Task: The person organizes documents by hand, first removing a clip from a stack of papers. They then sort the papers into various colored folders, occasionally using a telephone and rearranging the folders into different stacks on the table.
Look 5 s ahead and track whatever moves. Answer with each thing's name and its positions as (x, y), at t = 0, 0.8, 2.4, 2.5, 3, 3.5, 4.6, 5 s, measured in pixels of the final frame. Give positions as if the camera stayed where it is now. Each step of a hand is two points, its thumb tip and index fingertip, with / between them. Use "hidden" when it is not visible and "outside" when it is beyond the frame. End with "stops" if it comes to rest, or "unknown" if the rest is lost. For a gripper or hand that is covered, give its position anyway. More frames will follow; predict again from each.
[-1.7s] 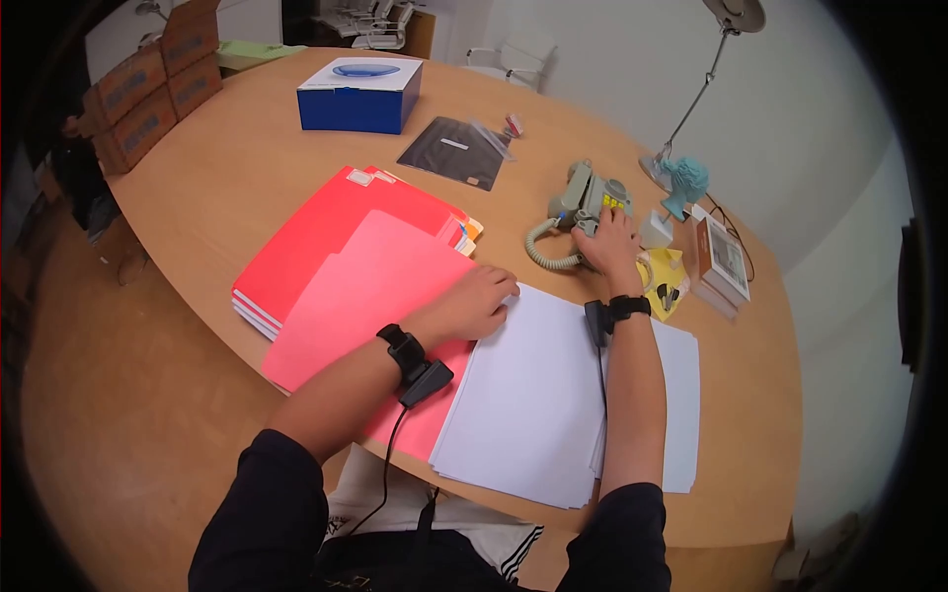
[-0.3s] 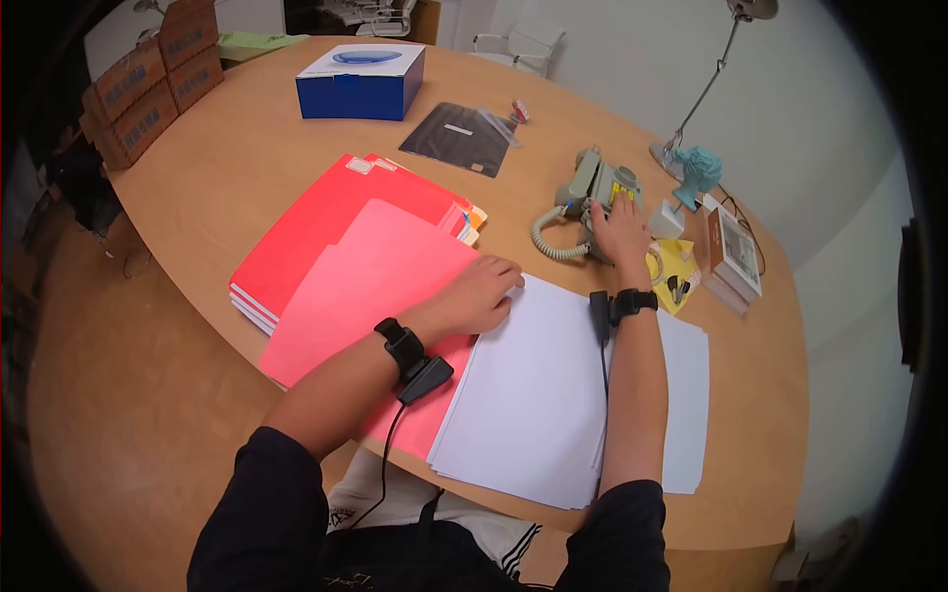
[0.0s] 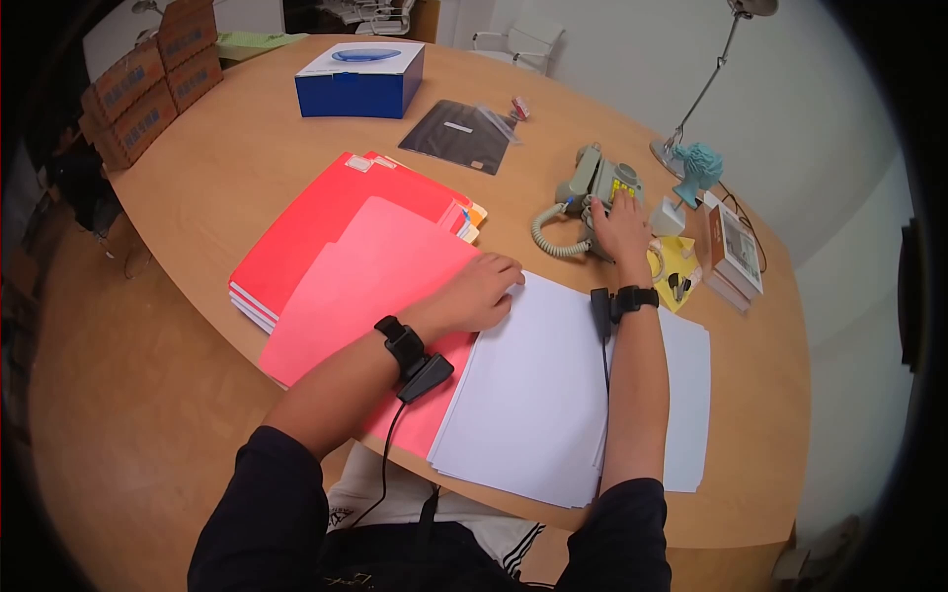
right hand: (595, 200)/(621, 190) (594, 203)/(621, 190) (593, 202)/(621, 191) (594, 202)/(622, 191) (593, 203)/(622, 190) (595, 205)/(622, 189) (635, 364)/(654, 338) (636, 361)/(654, 337)

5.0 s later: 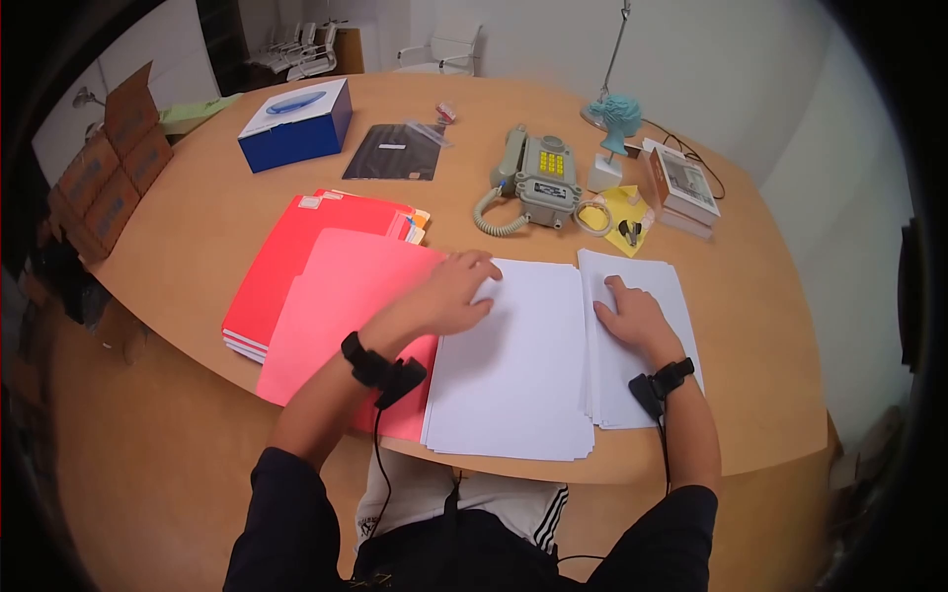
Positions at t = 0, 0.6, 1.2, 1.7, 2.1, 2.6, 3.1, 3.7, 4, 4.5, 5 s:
left hand: (486, 301)/(494, 277) (517, 272)/(519, 267) (506, 252)/(502, 252) stops
right hand: (599, 309)/(613, 283) (607, 303)/(613, 286) (603, 305)/(602, 280) (594, 310)/(604, 278) (594, 309)/(605, 277) (598, 311)/(609, 277) (612, 258)/(617, 227) (592, 242)/(601, 238) (597, 234)/(607, 235) (609, 233)/(614, 233) (615, 226)/(617, 223)

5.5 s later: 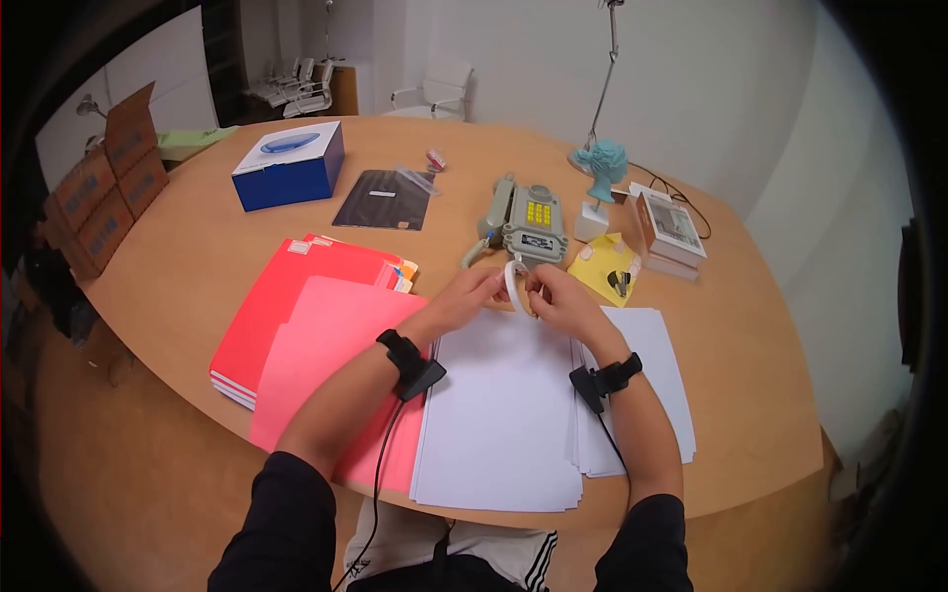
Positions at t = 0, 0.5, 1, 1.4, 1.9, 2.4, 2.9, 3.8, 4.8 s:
white tape roll: (517, 286) (515, 279) (496, 291) (495, 295) (490, 291) (480, 288) (476, 290) stops
left hand: (501, 276)/(506, 291) (520, 304)/(519, 306) (502, 315)/(494, 312) (507, 317)/(497, 315) (504, 313)/(505, 301) (502, 313)/(502, 305) (499, 316)/(501, 309) (502, 321)/(499, 318) (507, 314)/(501, 314)
right hand: (535, 297)/(535, 291) (524, 302)/(522, 296) (517, 304)/(521, 301) (517, 305)/(520, 306) (515, 307)/(514, 311) (516, 311)/(518, 315) (524, 311)/(526, 314) (516, 324)/(519, 319) (513, 316)/(520, 317)

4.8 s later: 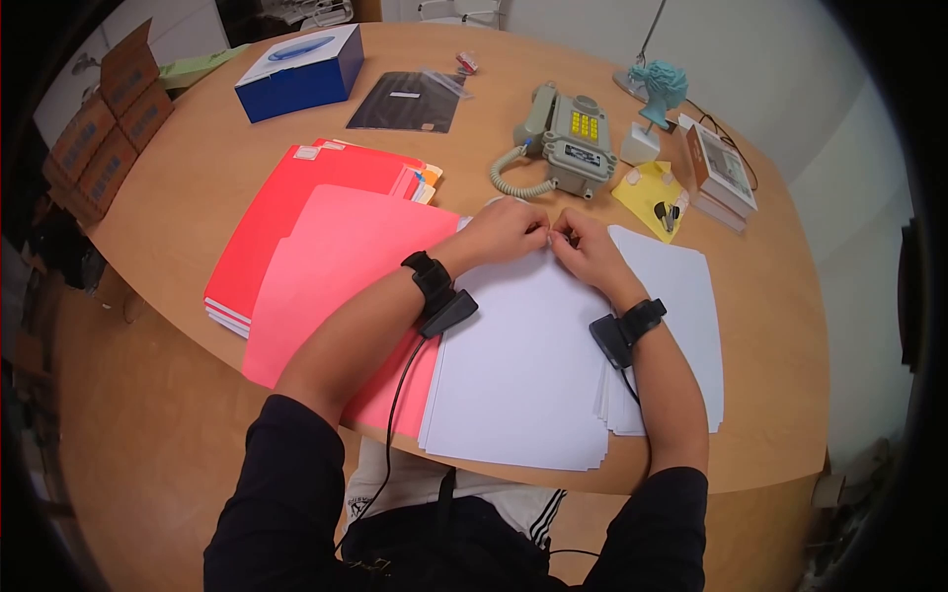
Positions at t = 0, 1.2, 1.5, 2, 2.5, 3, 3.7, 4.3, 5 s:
white tape roll: (504, 203) (516, 207) (530, 210) (549, 220) (633, 197) (639, 207) (631, 203) stops
small piece of white tape: (551, 234) (563, 218) (562, 224) (552, 208) hidden hidden hidden (550, 234) (550, 239)
left hand: (544, 234)/(538, 233) (540, 239)/(554, 201) (541, 236)/(558, 195) (544, 226)/(548, 197) (536, 222)/(545, 200) (537, 228)/(541, 219) (537, 229)/(540, 219) (539, 237)/(536, 229) (545, 241)/(538, 236)
right hand: (552, 237)/(559, 239) (567, 225)/(558, 214) (567, 232)/(559, 199) (566, 232)/(553, 212) (658, 202)/(651, 195) (656, 228)/(656, 223) (641, 220)/(630, 212) (547, 241)/(544, 238) (547, 240)/(551, 233)

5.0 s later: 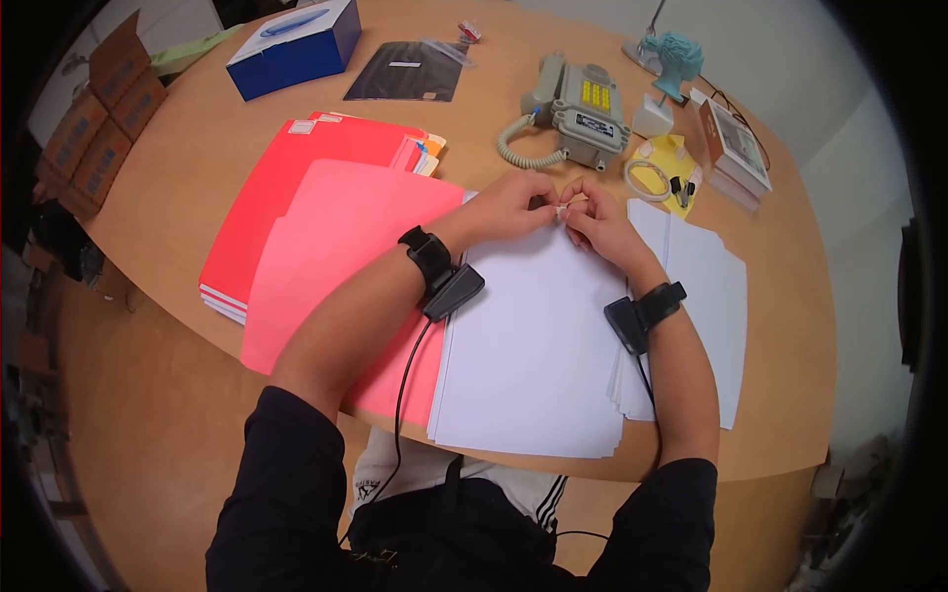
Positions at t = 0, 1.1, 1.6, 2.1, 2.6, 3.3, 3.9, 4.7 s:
left hand: (557, 215)/(549, 210) (555, 200)/(553, 195) (553, 200)/(549, 197) (550, 196)/(550, 199) (552, 196)/(552, 194) (553, 193)/(555, 192) (556, 202)/(555, 201) (559, 203)/(554, 202)
right hand: (559, 213)/(563, 206) (562, 207)/(560, 208) stops

